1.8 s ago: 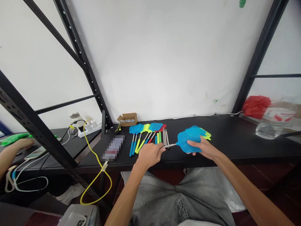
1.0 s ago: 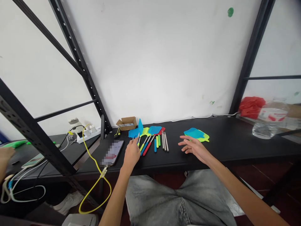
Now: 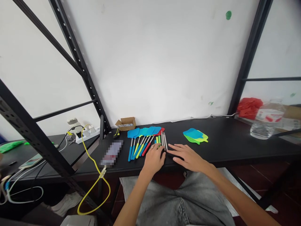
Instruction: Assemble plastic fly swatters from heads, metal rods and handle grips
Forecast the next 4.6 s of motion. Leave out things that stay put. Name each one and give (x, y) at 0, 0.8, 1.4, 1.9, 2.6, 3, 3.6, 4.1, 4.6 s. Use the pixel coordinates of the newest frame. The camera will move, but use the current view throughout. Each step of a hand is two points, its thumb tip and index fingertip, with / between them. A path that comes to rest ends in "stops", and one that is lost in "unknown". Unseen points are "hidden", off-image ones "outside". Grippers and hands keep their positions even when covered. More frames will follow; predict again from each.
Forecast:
metal rod: (166, 141) (170, 141) (174, 143) (177, 140) (195, 135) (197, 142) (183, 143) stops
blue handle grip: (155, 142) (158, 147) (160, 153) (161, 151) (162, 153) (164, 153) stops
right hand: (175, 159)/(167, 152) (174, 156)/(170, 151) (176, 150)/(183, 155) (180, 145)/(182, 152) (183, 140)/(183, 141) (189, 137)/(183, 139) (185, 138)/(181, 141) (183, 141)/(184, 145) (183, 140)/(184, 144)

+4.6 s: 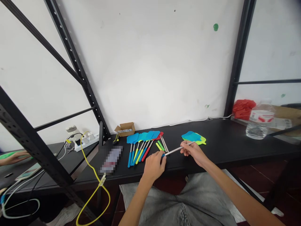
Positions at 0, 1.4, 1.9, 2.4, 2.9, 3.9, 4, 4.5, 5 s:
metal rod: (180, 148) (175, 147) (173, 150) (173, 151) (172, 153) stops
right hand: (182, 143)/(182, 147) (183, 142)/(182, 145) (180, 147)/(180, 152) (178, 148)/(177, 148) (178, 149)/(179, 152) (192, 143)/(192, 139) (193, 143)/(192, 139) (189, 142)/(192, 138) (197, 138)/(196, 138)

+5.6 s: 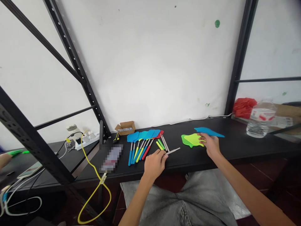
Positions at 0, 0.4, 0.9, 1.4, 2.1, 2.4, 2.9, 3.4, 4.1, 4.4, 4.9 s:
blue swatter head: (209, 132) (192, 130) (188, 138) (189, 136) (188, 135) (188, 135) (187, 135) (187, 135) (187, 137) stops
right hand: (200, 132)/(201, 134) (188, 137)/(189, 140) (189, 137)/(190, 139) (189, 137)/(191, 139) (188, 138)/(189, 139) (188, 138)/(188, 138) (188, 138)/(189, 139) (188, 138)/(189, 139) (187, 139)/(189, 137) (187, 140)/(190, 137) (187, 140)/(191, 139)

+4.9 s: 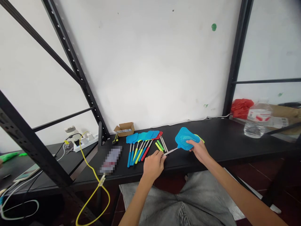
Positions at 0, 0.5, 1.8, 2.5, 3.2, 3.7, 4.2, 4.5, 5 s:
blue swatter head: (187, 139) (186, 137) (185, 136) (185, 136) (184, 137) (182, 138) stops
right hand: (186, 141)/(190, 140) (186, 140)/(186, 141) (195, 136)/(191, 132) (195, 136)/(191, 132) (194, 136)/(190, 133) (192, 137)/(188, 134) (189, 138)/(188, 133) (188, 139)/(187, 133) (187, 139)/(185, 133)

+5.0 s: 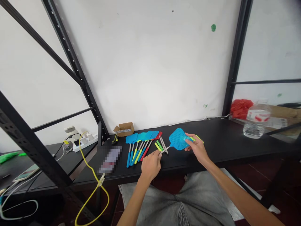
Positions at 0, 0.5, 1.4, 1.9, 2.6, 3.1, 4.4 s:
metal rod: (165, 150) (164, 148) (143, 146) hidden hidden hidden hidden
blue swatter head: (180, 139) (178, 136) (147, 135) stops
metal rod: (164, 145) (164, 145) (164, 145) (164, 145) (166, 147) (171, 152) (181, 144)
yellow handle grip: (158, 147) (158, 147) (158, 147) (158, 147) (159, 149) (159, 150) (159, 155)
left hand: (160, 154)/(161, 156) (158, 154)/(163, 151) (145, 151)/(145, 147) (165, 158)/(165, 150) (162, 157)/(161, 159) (162, 157)/(161, 160) (158, 159)/(159, 151)
right hand: (186, 139)/(185, 134) (181, 143)/(184, 132) (181, 144)/(178, 136) (174, 162)/(166, 155) (173, 161)/(169, 155) (173, 157)/(173, 156) (180, 147)/(179, 142)

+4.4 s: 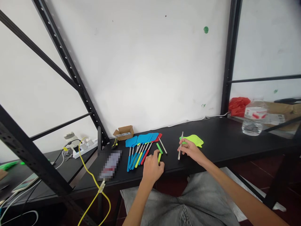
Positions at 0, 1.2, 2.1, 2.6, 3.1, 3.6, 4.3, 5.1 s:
metal rod: (181, 145) (184, 149) (184, 149) (183, 149) (174, 151) (176, 146) stops
right hand: (180, 148)/(179, 143) (180, 145)/(186, 133) (181, 144)/(185, 133) (183, 142)/(186, 134) (181, 143)/(183, 141) (185, 140)/(187, 140) stops

